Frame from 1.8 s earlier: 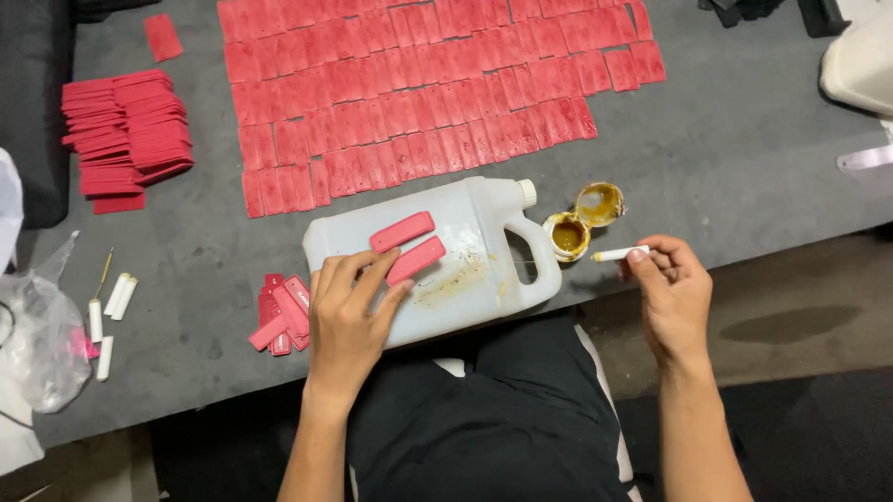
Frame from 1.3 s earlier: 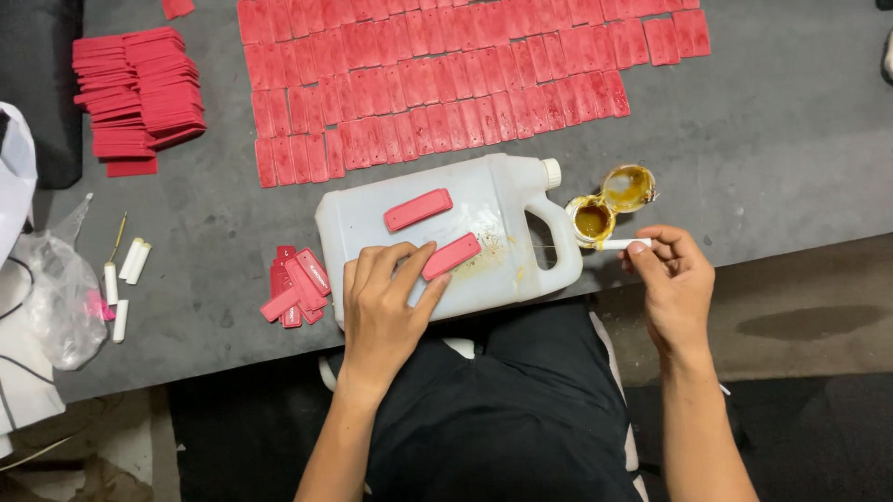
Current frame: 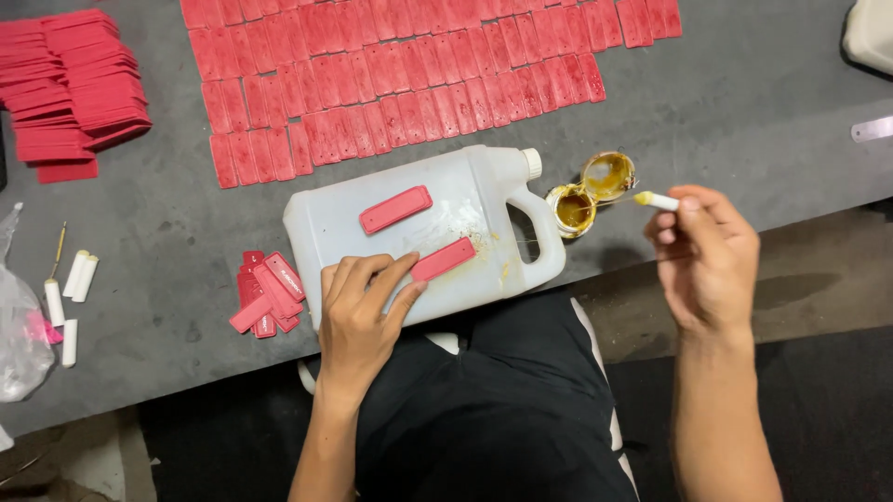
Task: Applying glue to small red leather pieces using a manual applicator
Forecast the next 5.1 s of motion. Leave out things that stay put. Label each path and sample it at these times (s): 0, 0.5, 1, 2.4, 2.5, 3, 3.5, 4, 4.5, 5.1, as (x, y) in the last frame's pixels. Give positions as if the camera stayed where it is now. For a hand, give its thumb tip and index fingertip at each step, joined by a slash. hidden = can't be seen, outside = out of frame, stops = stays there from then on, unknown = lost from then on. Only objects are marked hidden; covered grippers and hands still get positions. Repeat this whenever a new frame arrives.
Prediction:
white glue applicator stick: (659, 201) (570, 228) (463, 261) (415, 278) (443, 260) (407, 279) (420, 281) (425, 284) (420, 290) (447, 272)
left hand: (421, 278)/(414, 259) (413, 277)/(412, 267) (411, 278)/(409, 270) (354, 269)/(378, 249) (354, 269)/(378, 251) (353, 271)/(377, 250) (349, 271)/(375, 250) (351, 270)/(376, 251) stops

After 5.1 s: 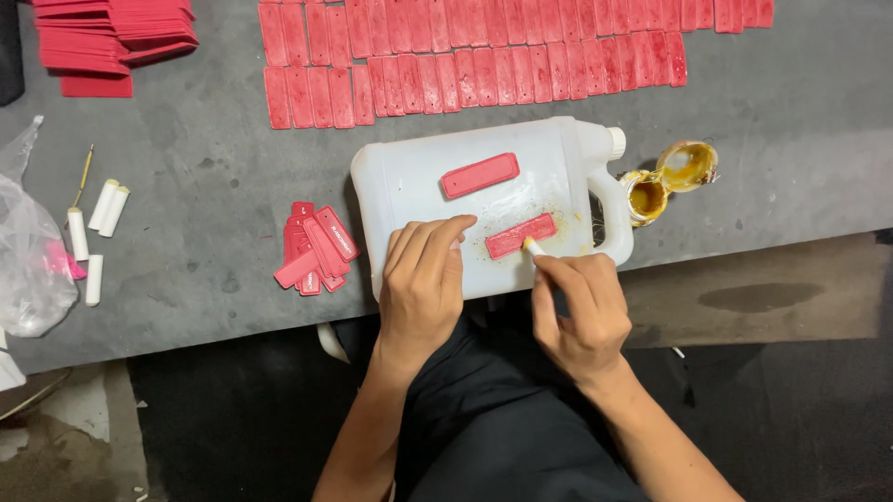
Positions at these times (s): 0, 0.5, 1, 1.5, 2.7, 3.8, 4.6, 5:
white glue applicator stick: (534, 248) (522, 244) (560, 225) (547, 225) (564, 227) (556, 235) (507, 246) (552, 220)
right hand: (553, 257)/(544, 253) (545, 255)/(537, 249) (564, 237)/(555, 232) (567, 231)/(557, 227) (585, 234)/(572, 232) (565, 253)/(557, 242) (530, 254)/(520, 241) (568, 231)/(558, 224)

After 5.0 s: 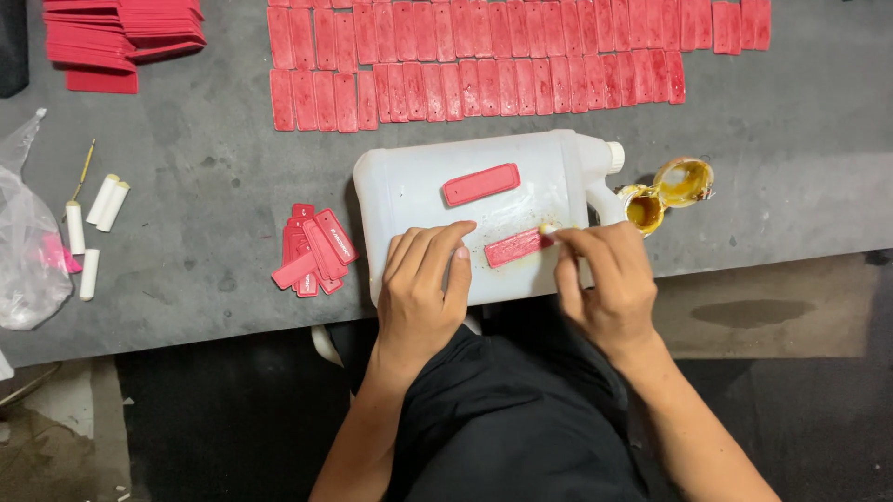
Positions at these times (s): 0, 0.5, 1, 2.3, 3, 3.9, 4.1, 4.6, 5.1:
white glue applicator stick: (551, 231) (569, 241) (535, 309) (766, 206) (738, 107) (738, 91) (728, 80) (720, 77) (714, 128)
small red leather piece: (518, 245) (518, 245) (518, 245) (728, 99) (688, 91) (699, 74) stops
left hand: (460, 243)/(475, 223) (466, 245)/(480, 223) (492, 264)/(488, 232) (717, 88)/(739, 75) (687, 67)/(691, 68) (630, 16)/(633, 16) (455, 132)/(467, 115) (407, 204)/(406, 178) (412, 204)/(411, 182)
right hand: (566, 243)/(556, 236) (581, 258)/(572, 251) (545, 325)/(536, 318) (777, 194)/(796, 201) (728, 106)/(734, 96) (730, 91)/(731, 84) (722, 79)/(722, 72) (719, 75)/(718, 69) (713, 126)/(711, 116)

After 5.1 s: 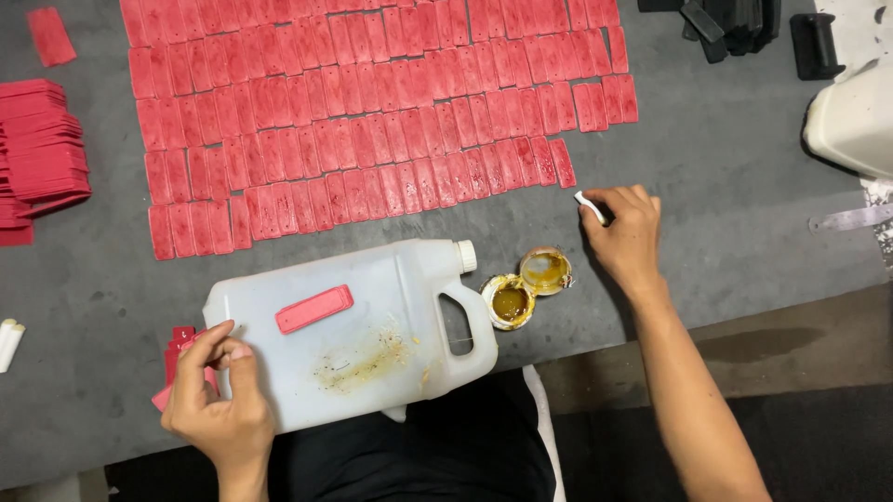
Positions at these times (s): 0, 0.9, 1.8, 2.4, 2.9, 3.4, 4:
white glue applicator stick: (590, 208) hidden (515, 301) (584, 316) (531, 341) (623, 423) (333, 382)
small red leather piece: (314, 308) (314, 308) (357, 351) (357, 350) (356, 356) stops
left hand: (233, 348)/(229, 328) (279, 347)/(265, 317) (336, 382)/(320, 357) (319, 381)/(315, 355) (306, 381)/(304, 363) (309, 389)/(304, 382) (298, 391)/(298, 382)
right hand: (589, 206)/(585, 197) (620, 229)/(603, 211) (515, 302)/(518, 298) (606, 329)/(608, 315) (556, 345)/(548, 335) (571, 433)/(600, 408) (346, 390)/(343, 384)

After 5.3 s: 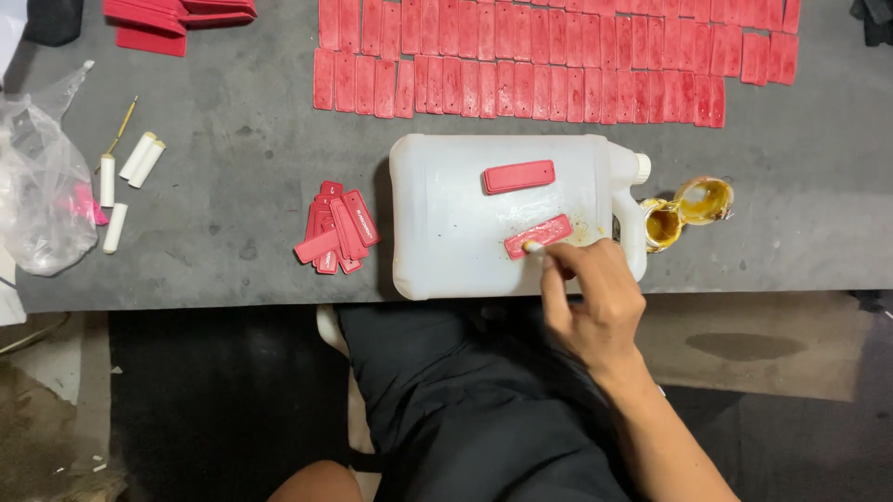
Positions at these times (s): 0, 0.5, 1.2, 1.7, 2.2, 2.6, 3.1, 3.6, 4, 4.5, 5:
white glue applicator stick: (536, 248) (517, 251) (526, 253) (578, 237) (546, 235) (581, 218) (578, 220) (574, 242) (580, 237) (558, 248) (585, 218)
right hand: (545, 253)/(541, 253) (538, 253)/(529, 255) (550, 264)/(539, 262) (584, 251)/(576, 248) (567, 241)/(560, 237) (592, 224)/(587, 221) (601, 229)/(585, 225) (592, 254)/(580, 249) (579, 258)/(571, 254) (567, 264)/(557, 258) (601, 223)/(591, 223)

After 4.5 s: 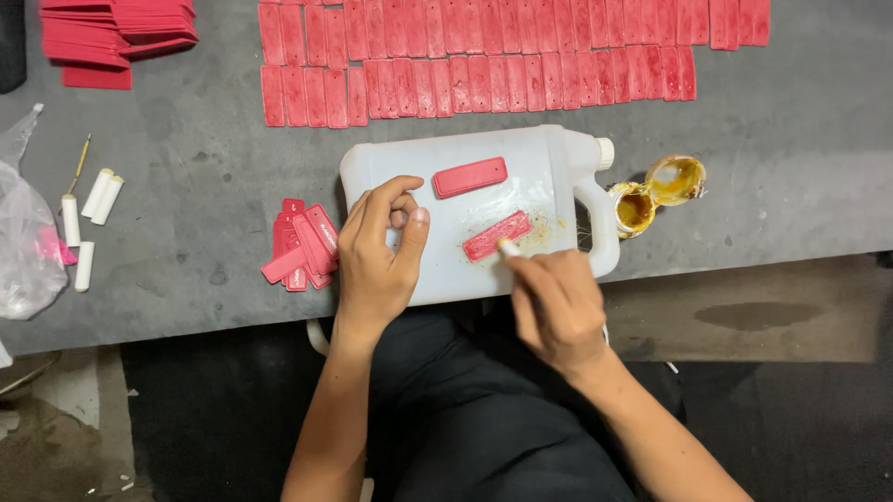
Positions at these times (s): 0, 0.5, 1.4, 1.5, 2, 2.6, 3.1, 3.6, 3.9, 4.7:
white glue applicator stick: (509, 250) (533, 217) (524, 214) (527, 219) (522, 234) (495, 230) (473, 250) (583, 226) (652, 244) (711, 266)
left hand: (419, 207)/(418, 185) (416, 206)/(417, 183) (416, 206)/(415, 183) (416, 205)/(415, 183) (415, 206)/(416, 183) (415, 207)/(414, 182) (415, 207)/(414, 182) (451, 250)/(437, 210) (477, 267)/(469, 252) (471, 269)/(468, 252)
right hand: (520, 265)/(509, 261) (550, 220)/(540, 221) (545, 216)/(535, 212) (543, 220)/(534, 217) (528, 247)/(521, 240) (503, 239)/(493, 232) (493, 262)/(481, 252) (602, 226)/(594, 225) (663, 244)/(653, 241) (721, 265)/(711, 261)

